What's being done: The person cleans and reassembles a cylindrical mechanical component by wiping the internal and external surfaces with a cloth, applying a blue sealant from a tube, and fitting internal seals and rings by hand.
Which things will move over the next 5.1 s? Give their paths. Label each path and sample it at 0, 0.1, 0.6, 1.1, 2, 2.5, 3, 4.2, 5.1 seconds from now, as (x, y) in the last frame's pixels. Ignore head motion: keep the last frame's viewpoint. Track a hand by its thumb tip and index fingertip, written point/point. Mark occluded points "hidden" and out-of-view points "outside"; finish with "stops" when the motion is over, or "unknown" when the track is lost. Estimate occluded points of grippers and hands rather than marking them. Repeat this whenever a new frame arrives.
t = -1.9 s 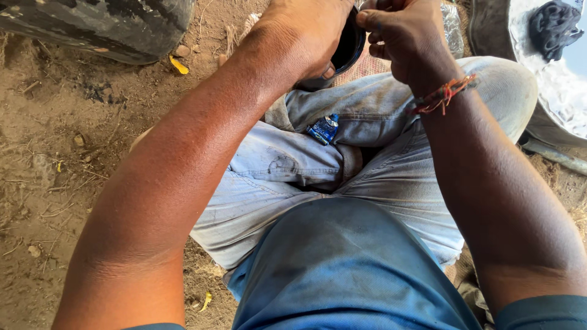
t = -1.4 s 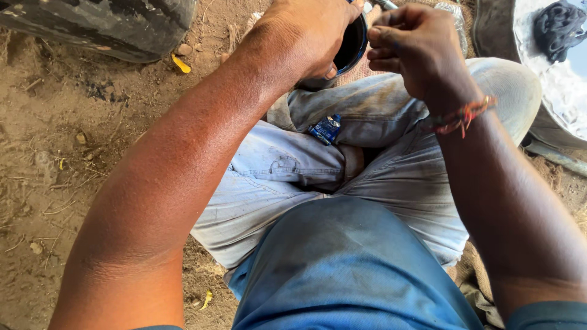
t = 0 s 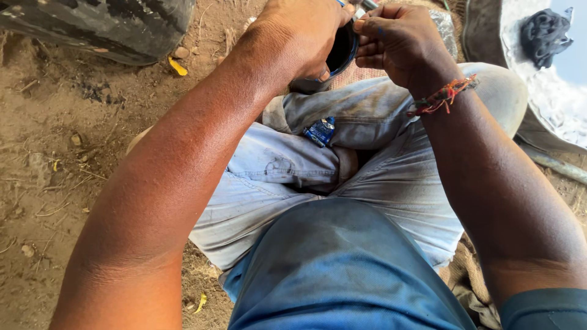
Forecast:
left hand: (317, 73)/(335, 20) (319, 74)/(338, 17) (319, 74)/(337, 22) (319, 70)/(337, 19) (327, 66)/(340, 16) (326, 66)/(337, 21) (318, 72)/(345, 12) (311, 65)/(347, 14) (317, 53)/(339, 14)
right hand: (360, 23)/(363, 29) (359, 22)/(363, 28) (353, 13)/(353, 19) (354, 44)/(357, 44) (346, 58)/(355, 41) (339, 64)/(352, 38) (335, 65)/(352, 42) (358, 48)/(365, 42) (355, 29)/(357, 29)

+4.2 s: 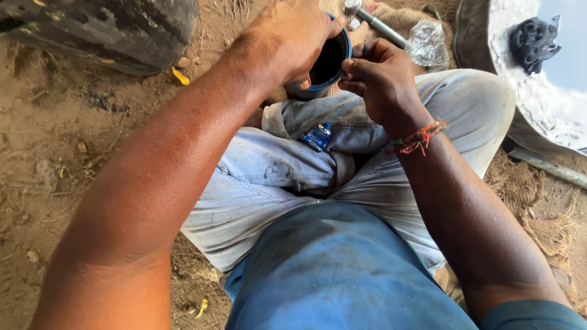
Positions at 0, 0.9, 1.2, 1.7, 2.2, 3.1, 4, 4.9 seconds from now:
dark metal cylinder with blue rim: (317, 55) (308, 64) (311, 62) (313, 59) (311, 66) (310, 62) stops
left hand: (302, 78)/(334, 31) (307, 67)/(326, 31) (298, 74)/(329, 33) (295, 81)/(297, 32) (297, 74)/(300, 31) (298, 92)/(298, 37) (299, 90)/(301, 36) (299, 88)/(320, 27)
right hand: (345, 62)/(353, 57) (342, 45)/(344, 44) (340, 34)/(344, 33) (335, 24)/(339, 23) (324, 18)/(332, 25) (341, 45)/(344, 53) (333, 78)/(339, 87) (345, 45)/(349, 48)

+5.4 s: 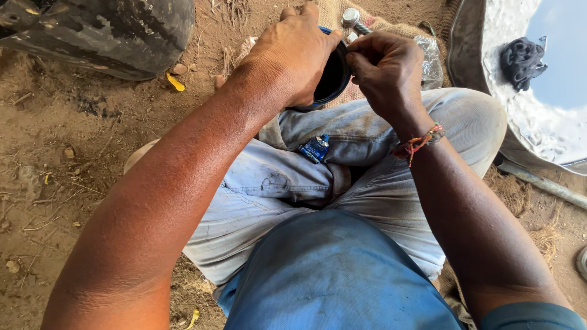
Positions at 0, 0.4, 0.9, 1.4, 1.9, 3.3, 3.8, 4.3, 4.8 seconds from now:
left hand: (297, 88)/(332, 32) (306, 79)/(339, 39) (304, 83)/(338, 42) (305, 95)/(341, 40) (306, 97)/(341, 48) (312, 88)/(337, 48) (306, 99)/(333, 48) (309, 99)/(337, 46) (304, 106)/(337, 44)
right hand: (351, 53)/(348, 52) (347, 54)/(350, 52) (351, 70)/(352, 64) (349, 78)/(351, 73) (293, 147)/(291, 102) (305, 130)/(292, 102) (298, 130)/(290, 106) (305, 127)/(291, 98) (310, 146)/(298, 106)

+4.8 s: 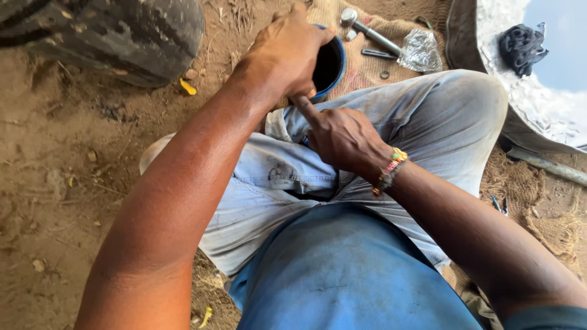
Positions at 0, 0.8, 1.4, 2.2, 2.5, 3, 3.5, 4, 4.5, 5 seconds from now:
dark metal cylinder with blue rim: (311, 64) (314, 57) (315, 54) (316, 56) (313, 57) (314, 58) (316, 57) (318, 58) (315, 60) (320, 54)
left hand: (305, 92)/(334, 30) (300, 85)/(330, 23) (302, 76)/(332, 20) (305, 65)/(312, 22) (313, 52)/(306, 22) (304, 83)/(299, 37) (300, 76)/(293, 38) (303, 80)/(297, 38) (307, 66)/(313, 22) (312, 81)/(336, 24)
right hand: (313, 131)/(298, 92) (399, 0)/outside (355, 36)/(348, 35) (342, 24)/(343, 24) (338, 25)/(337, 26) (338, 24)/(340, 25) (349, 48)/(354, 51) (347, 57)/(349, 52) (346, 33)/(349, 37) (347, 29)/(352, 34)

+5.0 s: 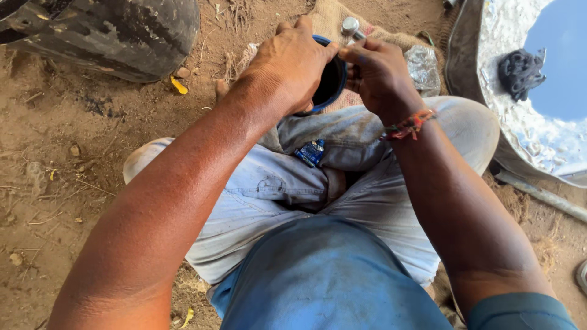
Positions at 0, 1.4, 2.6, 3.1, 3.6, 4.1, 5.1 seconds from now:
dark metal cylinder with blue rim: (314, 75) (316, 77) (315, 88) (315, 82) (309, 79) stops
left hand: (305, 101)/(331, 48) (306, 98)/(334, 47) (303, 111)/(333, 59) (307, 111)/(335, 65) (301, 99)/(328, 48) stops
right hand: (342, 53)/(346, 58) (333, 97)/(342, 60) (325, 138)/(324, 117) (288, 139)/(283, 98) (291, 152)/(291, 108) (295, 152)/(294, 107) (374, 93)/(372, 68)

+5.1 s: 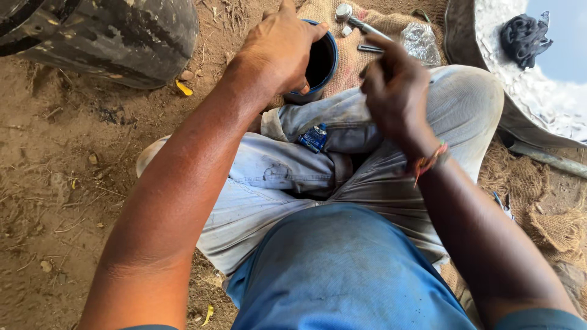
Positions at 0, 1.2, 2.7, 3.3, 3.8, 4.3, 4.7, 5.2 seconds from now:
left hand: (299, 93)/(323, 29) (309, 77)/(312, 11) (304, 87)/(291, 17) (300, 85)/(289, 24) (288, 96)/(284, 28) (287, 111)/(279, 34) (275, 33)/(279, 42) (278, 30)/(278, 41)
right hand: (370, 67)/(365, 41) (355, 61)/(356, 19) (359, 66)/(336, 29) (361, 70)/(337, 32) stops

